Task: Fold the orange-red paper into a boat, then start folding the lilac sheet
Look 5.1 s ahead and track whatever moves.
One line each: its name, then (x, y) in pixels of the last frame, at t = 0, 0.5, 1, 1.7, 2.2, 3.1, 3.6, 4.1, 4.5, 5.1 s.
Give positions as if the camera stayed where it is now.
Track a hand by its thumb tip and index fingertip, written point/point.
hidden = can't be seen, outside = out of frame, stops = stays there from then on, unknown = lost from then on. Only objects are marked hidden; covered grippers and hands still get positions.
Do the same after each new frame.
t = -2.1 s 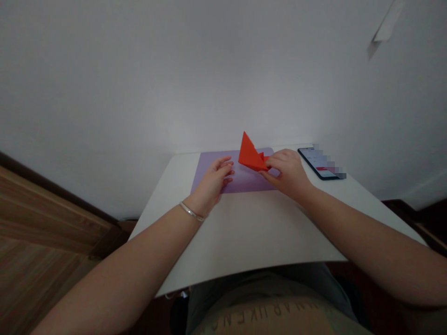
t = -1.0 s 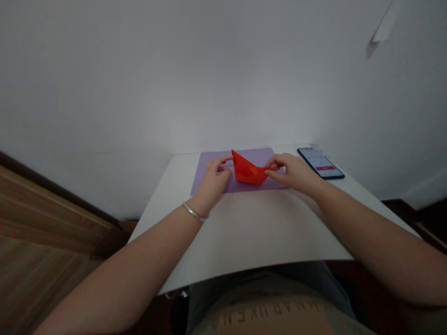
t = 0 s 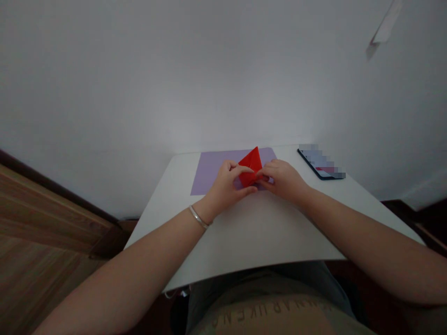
orange-red paper boat: (251, 167) (252, 174) (251, 175) (255, 165) (290, 155) stops
left hand: (253, 188)/(252, 172) (232, 174)/(236, 173) (227, 172)/(234, 166) (243, 190)/(250, 183) (242, 191)/(246, 182) stops
right hand: (259, 180)/(256, 180) (274, 172)/(264, 161) (272, 171)/(265, 162) (269, 166)/(271, 167) (299, 156)/(306, 158) (271, 191)/(264, 185) (276, 189)/(265, 182) (278, 186)/(273, 185) stops

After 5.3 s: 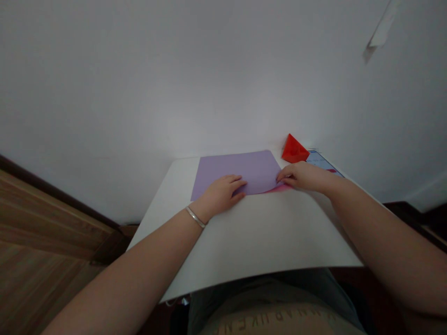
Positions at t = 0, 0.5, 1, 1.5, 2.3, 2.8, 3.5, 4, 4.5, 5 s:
lilac paper sheet: (240, 171) (239, 171) (238, 171) (238, 169) (237, 170) (238, 165) (241, 164) (252, 170) (257, 178) (253, 182)
left hand: (244, 194)/(246, 183) (244, 189)/(247, 183) (242, 190)/(244, 190) (243, 189)/(244, 189) (244, 189)/(245, 190) (242, 183)/(243, 181) (239, 182)/(246, 174) (215, 186)/(222, 176) unknown
right hand: (283, 181)/(277, 185) (282, 177)/(284, 179) (281, 178)/(284, 179) (269, 187)/(268, 187) (269, 187)/(269, 189) (269, 171)/(267, 171) (283, 157)/(280, 156) (287, 161)/(291, 157) (284, 174)/(288, 171) (295, 177)/(283, 178)

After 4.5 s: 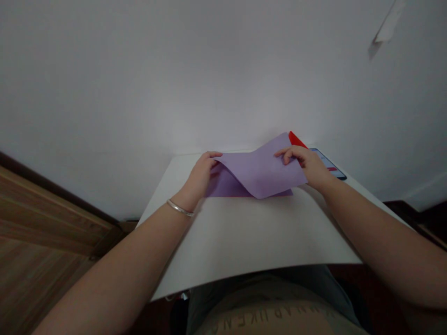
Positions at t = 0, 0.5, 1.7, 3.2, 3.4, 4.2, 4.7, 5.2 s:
lilac paper sheet: (256, 172) (251, 177) (267, 187) (261, 179) (261, 178) (263, 184) stops
right hand: (284, 169)/(288, 166) (296, 172)/(283, 173) (262, 167)/(258, 149) (279, 158)/(283, 158) (279, 157)/(283, 154) (244, 164)/(242, 156) (246, 162)/(247, 162) (250, 161)/(250, 161)

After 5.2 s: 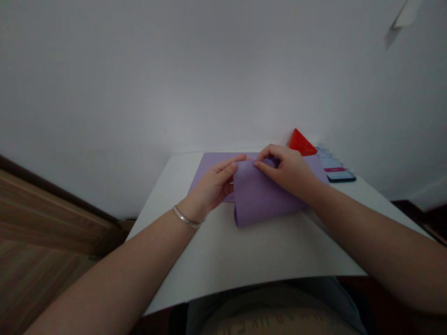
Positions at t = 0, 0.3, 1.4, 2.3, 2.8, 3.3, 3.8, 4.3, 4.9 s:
lilac paper sheet: (275, 193) (276, 193) (282, 195) (283, 198) (282, 197) (273, 193) (275, 194) (267, 187) (264, 181)
left hand: (238, 164)/(245, 158) (239, 163)/(247, 159) (250, 166)/(252, 173) (250, 168)/(255, 175) (247, 170)/(253, 163) (235, 163)/(239, 152) (241, 164)/(248, 163) (228, 159)/(234, 158) (223, 157)/(228, 155)
right hand: (256, 164)/(257, 164) (258, 164)/(258, 163) (255, 164)/(247, 163) (253, 168)/(248, 168) (254, 165)/(250, 159) (257, 164)/(248, 158) (255, 164)/(246, 159) (276, 161)/(269, 154) (292, 154)/(291, 148)

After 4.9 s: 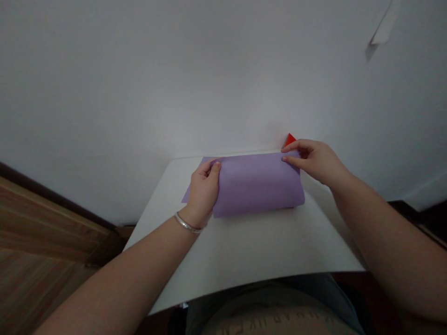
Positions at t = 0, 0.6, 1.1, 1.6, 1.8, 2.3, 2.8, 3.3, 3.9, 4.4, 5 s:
lilac paper sheet: (257, 183) (260, 181) (265, 184) (253, 190) (249, 189) stops
left hand: (220, 162)/(224, 161) (223, 164)/(225, 157) (231, 167)/(228, 162) (222, 174)/(229, 176) (218, 177)/(228, 178) (222, 180)/(228, 181) (241, 186)/(224, 183) (238, 179)/(227, 174) (248, 194)/(228, 184) (250, 198)/(229, 185) (246, 195)/(232, 175)
right hand: (282, 159)/(282, 154) (288, 150)/(289, 149) (288, 150)/(291, 150) (276, 167)/(270, 170) (272, 168)/(265, 170) (268, 173)/(263, 174) (248, 181)/(261, 176) (243, 178)/(261, 172) (243, 188)/(261, 174) stops

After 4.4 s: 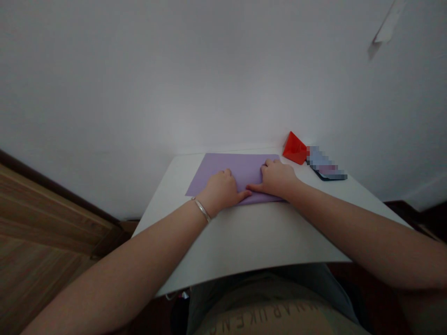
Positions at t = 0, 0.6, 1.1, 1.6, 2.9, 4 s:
lilac paper sheet: (249, 184) (248, 183) (249, 185) (251, 182) (253, 187) (258, 189)
left hand: (251, 192)/(232, 180) (248, 189)/(234, 171) (231, 180)/(218, 166) (218, 163)/(222, 160) (237, 165)/(240, 163) (229, 159)/(239, 164)
right hand: (247, 186)/(262, 173) (247, 183)/(263, 171) (269, 164)/(266, 160) (275, 156)/(271, 153) (250, 168)/(241, 156) (251, 163)/(241, 159)

